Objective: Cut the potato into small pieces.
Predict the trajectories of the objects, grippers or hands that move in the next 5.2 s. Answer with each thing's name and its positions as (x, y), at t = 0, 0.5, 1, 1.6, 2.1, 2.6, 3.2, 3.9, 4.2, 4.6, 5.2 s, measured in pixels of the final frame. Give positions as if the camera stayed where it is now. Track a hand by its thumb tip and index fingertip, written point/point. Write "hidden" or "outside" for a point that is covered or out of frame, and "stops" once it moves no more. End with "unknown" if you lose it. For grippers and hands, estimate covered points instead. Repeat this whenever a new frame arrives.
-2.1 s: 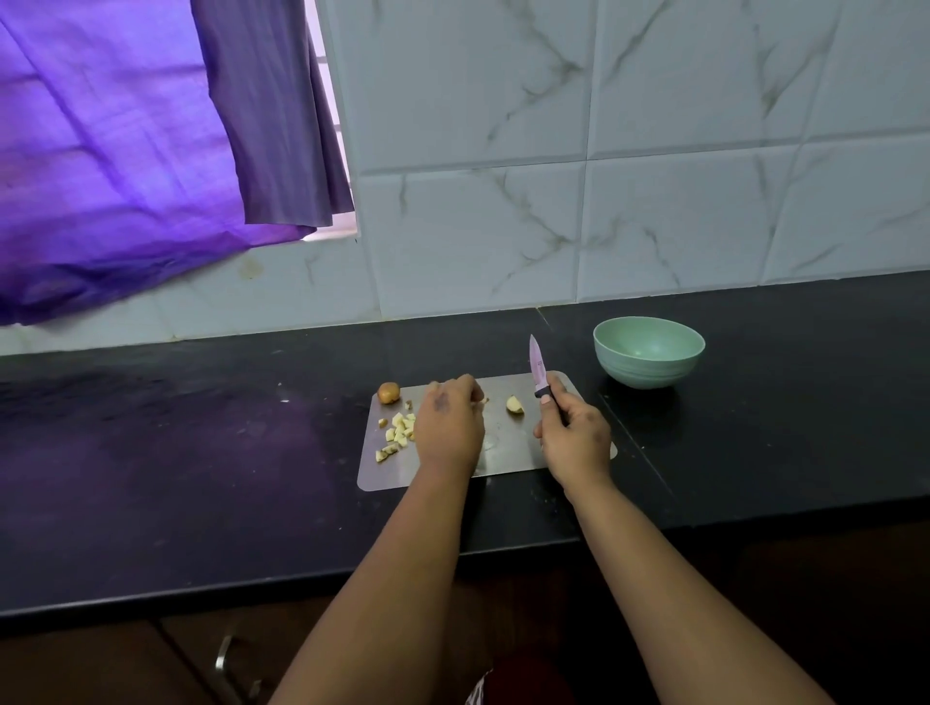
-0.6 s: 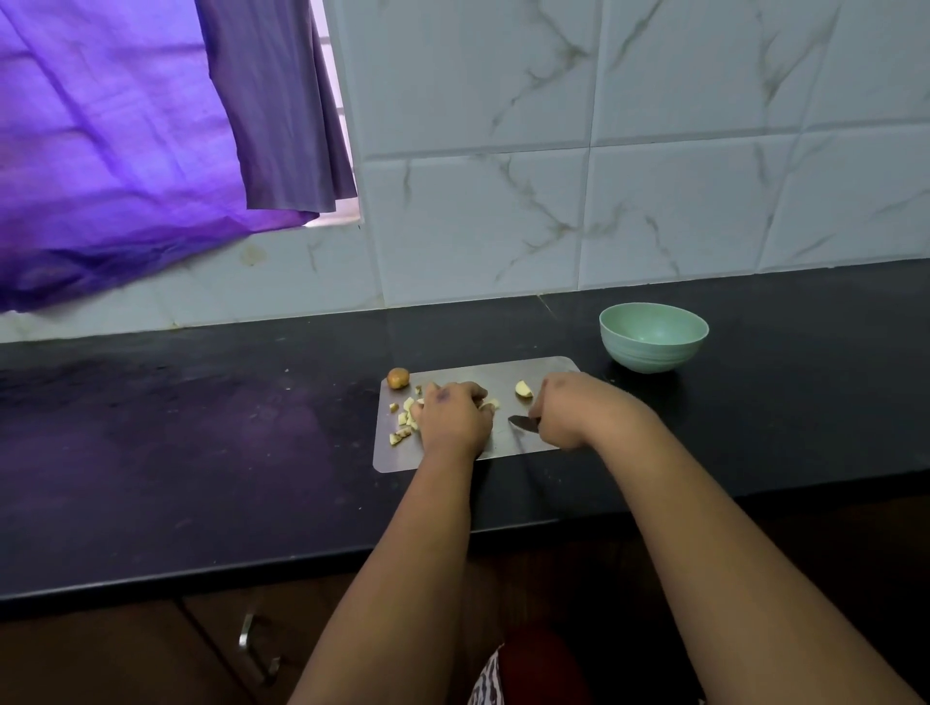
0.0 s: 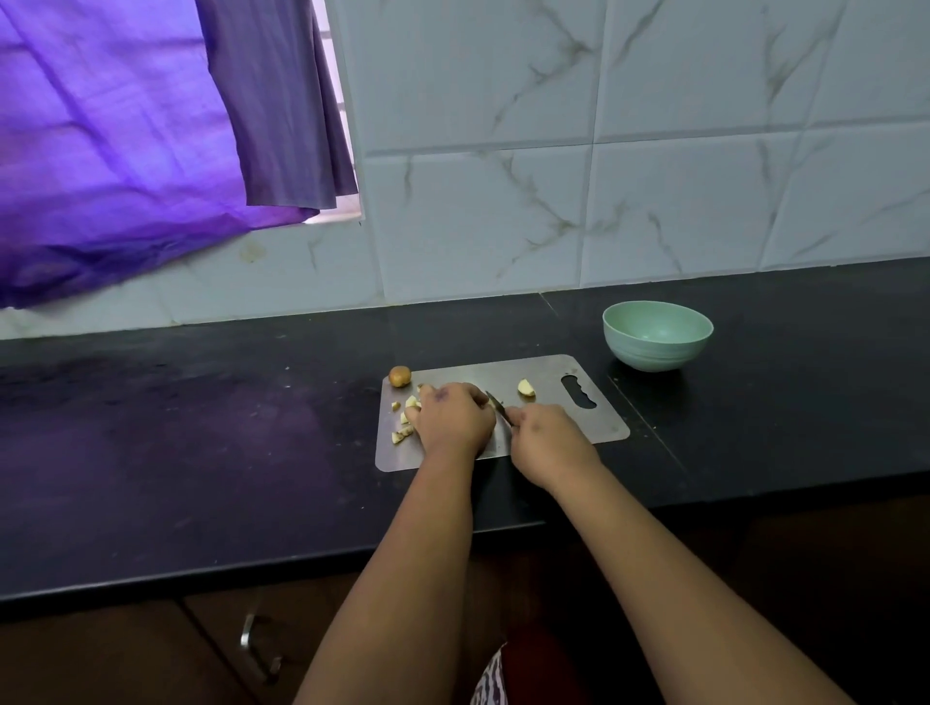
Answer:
small knife with black handle: (503, 413) (518, 406) (497, 410) (516, 422) (509, 403) (542, 373) (537, 374) (553, 368) stops
pale potato wedge: (526, 388) (526, 388) (526, 388) (526, 388) (526, 388) (526, 388) (526, 388) (526, 388) (529, 386) (532, 383) (510, 399)
left hand: (478, 400)/(486, 401) (469, 406)/(483, 402) (470, 399)/(482, 402) (467, 401)/(472, 390) (465, 375)/(487, 377) (457, 395)/(460, 383) (482, 393)/(481, 393) (489, 390)/(494, 373) (526, 388)/(534, 379) (539, 379)/(527, 375) (501, 392)/(509, 380)
right hand: (523, 426)/(509, 429) (536, 413)/(512, 401) (510, 422)/(500, 411) (533, 416)/(519, 416) (519, 407)/(504, 394) (547, 381)/(545, 359) (544, 389)/(539, 359) (558, 383)/(558, 358) (560, 382)/(560, 358) stops

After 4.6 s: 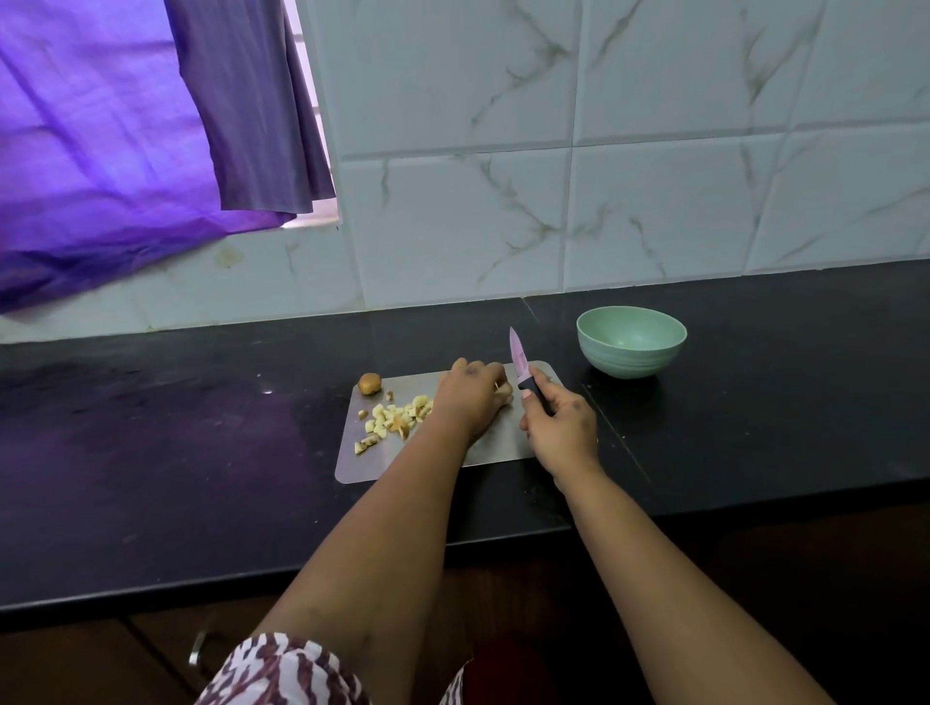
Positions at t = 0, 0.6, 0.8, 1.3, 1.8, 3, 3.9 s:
small knife with black handle: (525, 374) (524, 374) (510, 390) (489, 414) (486, 416) (479, 416) (472, 416)
pale potato wedge: (503, 391) (480, 407) (477, 410) (477, 412) (472, 415) (468, 413) (464, 414)
left hand: (509, 386)/(498, 382) (470, 400)/(479, 388) (463, 390)/(463, 384) (469, 402)/(473, 402) (461, 406)/(465, 403) (454, 406)/(466, 403) (451, 401)/(448, 401)
right hand: (528, 391)/(530, 364) (530, 390)/(533, 364) (518, 404)/(517, 379) (510, 431)/(497, 433) (506, 430)/(482, 419) (500, 436)/(488, 440) (486, 428)/(477, 418)

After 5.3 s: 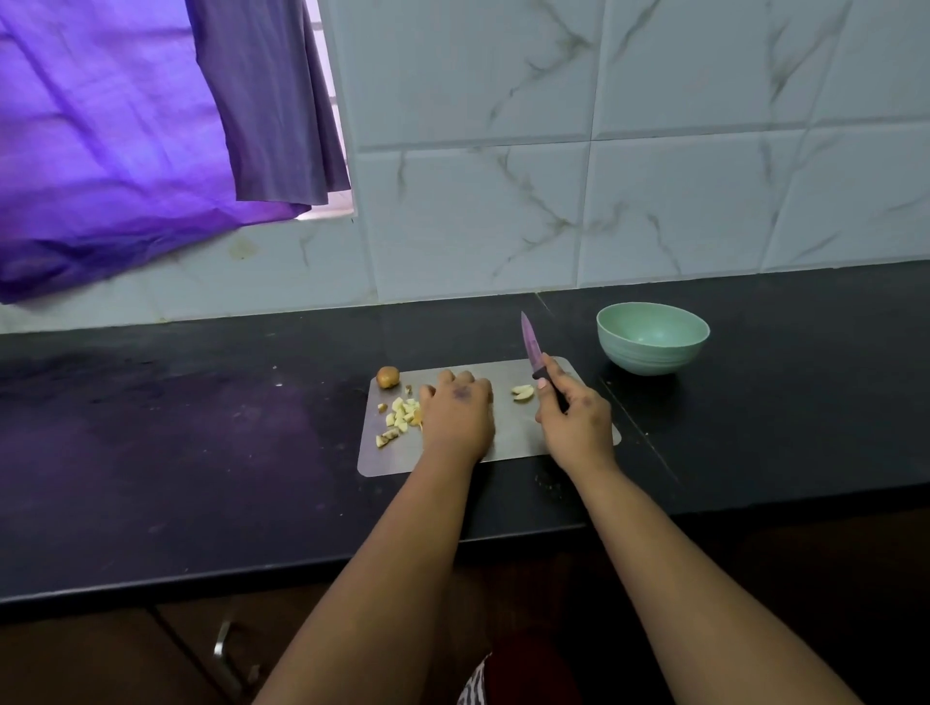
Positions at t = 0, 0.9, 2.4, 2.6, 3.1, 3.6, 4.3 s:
small knife with black handle: (538, 362) (562, 358) (550, 363) (545, 381) (510, 412) (524, 409) (510, 416)
thin potato slice: (523, 397) (530, 392) (506, 406) (510, 404) (500, 407) stops
left hand: (483, 395)/(485, 392) (529, 388)/(524, 384) (497, 396)/(498, 396) (504, 392)/(499, 385) (493, 396)/(499, 396) (495, 396)/(488, 390) (489, 400)/(489, 403)
right hand: (542, 379)/(543, 350) (564, 373)/(567, 349) (554, 378)/(555, 351) (549, 391)/(549, 368) (528, 427)/(517, 427) (543, 415)/(530, 404) (541, 433)/(524, 429)

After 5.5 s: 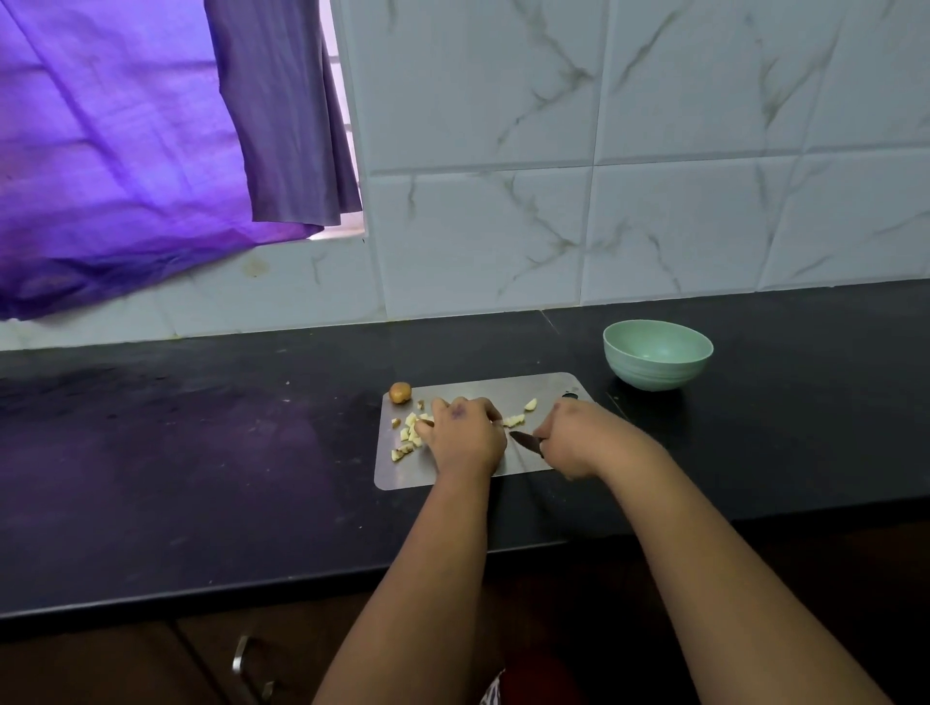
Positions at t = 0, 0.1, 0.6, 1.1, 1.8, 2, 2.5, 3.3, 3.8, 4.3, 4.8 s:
small knife with black handle: (529, 442) (539, 451) (548, 374) (557, 373) (555, 377) (559, 377) (562, 377) (529, 429) (520, 428) (519, 430) (554, 417)
thin potato slice: (530, 404) (530, 404) (530, 404) (530, 404) (530, 404) (530, 404) (535, 407) (506, 415) stops
left hand: (493, 414)/(497, 419) (491, 415)/(493, 417) (525, 411)/(524, 401) (474, 411)/(479, 410) (470, 406)/(467, 394) (527, 403)/(518, 389) (524, 401)/(526, 400) (495, 408)/(502, 409) (489, 412)/(499, 410) (488, 413)/(500, 411) (491, 407)/(484, 385)
right hand: (553, 442)/(544, 443) (557, 443)/(552, 440) (560, 385)/(556, 363) (569, 388)/(562, 367) (565, 391)/(556, 374) (568, 389)/(565, 369) (570, 389)/(570, 369) (546, 436)/(534, 418) (533, 441)/(521, 432) (552, 442)/(537, 427) (569, 419)/(556, 411)

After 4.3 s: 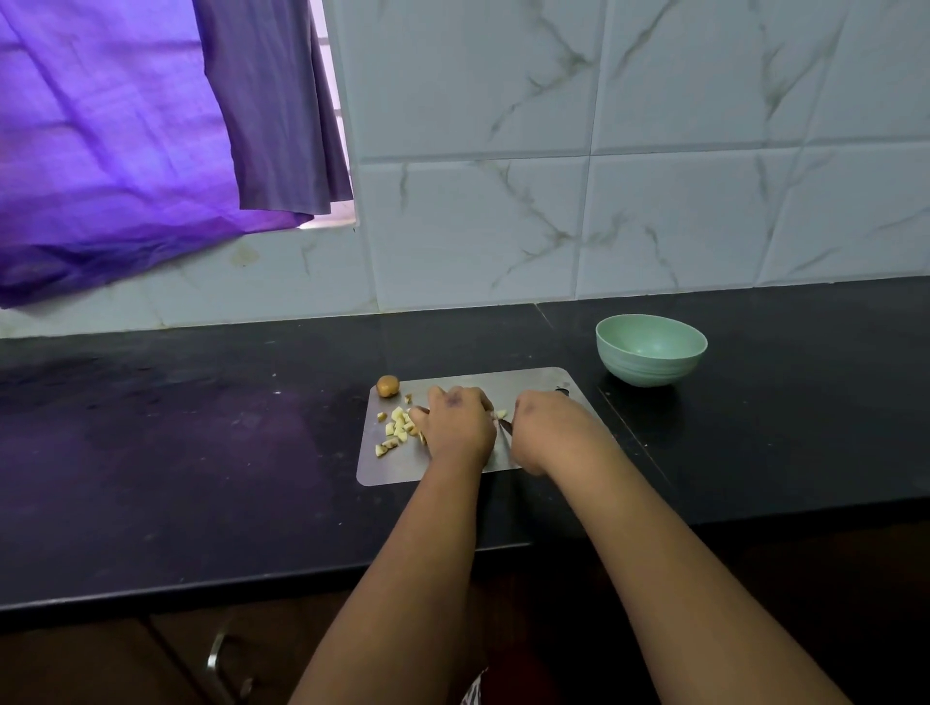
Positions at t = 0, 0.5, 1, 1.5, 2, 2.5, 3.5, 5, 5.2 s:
small knife with black handle: (506, 426) (542, 413) (527, 386) (536, 376) (528, 381) (527, 384) (505, 382) (523, 413) (519, 413)
small round brown potato: (388, 385) (388, 385) (388, 385) (388, 385) (388, 385) (389, 385) (392, 384) (506, 415) (507, 416)
left hand: (476, 408)/(488, 406) (479, 402)/(473, 379) (501, 401)/(503, 404) (465, 407)/(476, 403) (502, 410)/(493, 404) (434, 396)/(445, 391) (394, 380)/(386, 371) (499, 406)/(503, 402) (499, 406)/(505, 404)
right hand: (539, 438)/(525, 423) (557, 415)/(545, 406) (540, 400)/(532, 377) (548, 392)/(540, 368) (541, 397)/(532, 370) (538, 401)/(531, 371) (513, 401)/(511, 369) (542, 423)/(528, 407) (534, 425)/(517, 410)

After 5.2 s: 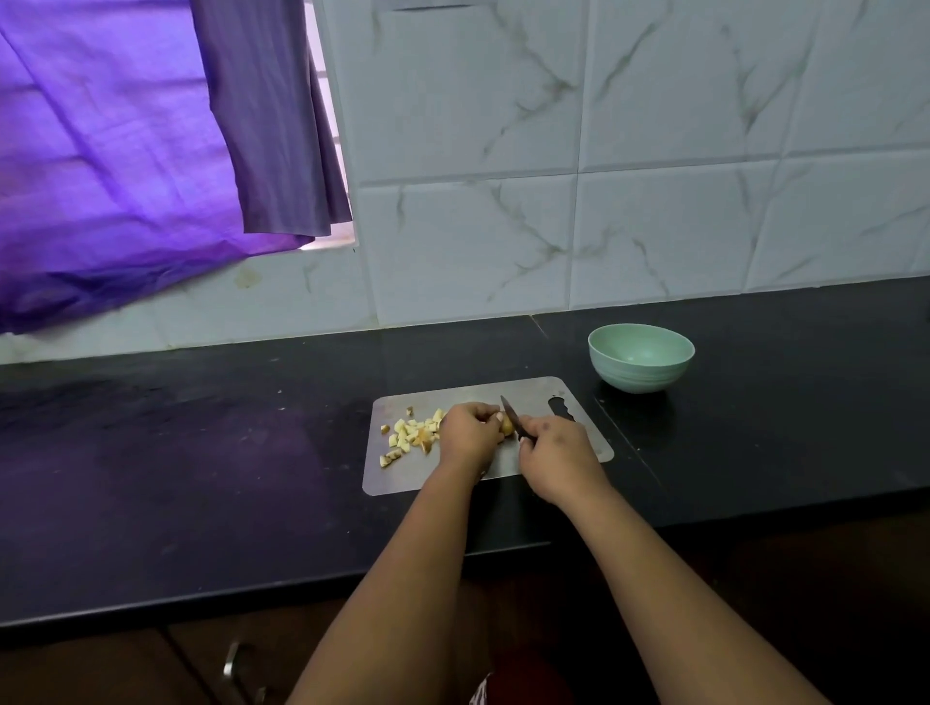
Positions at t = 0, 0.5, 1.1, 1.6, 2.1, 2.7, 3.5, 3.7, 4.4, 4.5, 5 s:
small knife with black handle: (516, 422) (502, 409) (501, 412) (522, 450) (539, 431) (520, 428) (525, 422) (522, 422) (505, 422) (500, 418) (514, 452)
left hand: (497, 416)/(503, 413) (495, 418)/(505, 416) (495, 418)/(501, 415) (488, 415)/(491, 410) (493, 407)/(480, 401) (491, 418)/(490, 409) (498, 413)/(495, 409) (491, 412)/(495, 400) (488, 416)/(495, 413) (488, 415)/(495, 415) (482, 421)/(489, 407)
right hand: (530, 433)/(514, 418) (513, 425)/(507, 427) (516, 436)/(505, 440) (545, 473)/(534, 470) (555, 438)/(539, 417) (537, 442)/(519, 433) (540, 434)/(534, 408) (537, 433)/(532, 407) (520, 440)/(507, 422) (514, 442)/(504, 436) (538, 478)/(523, 474)

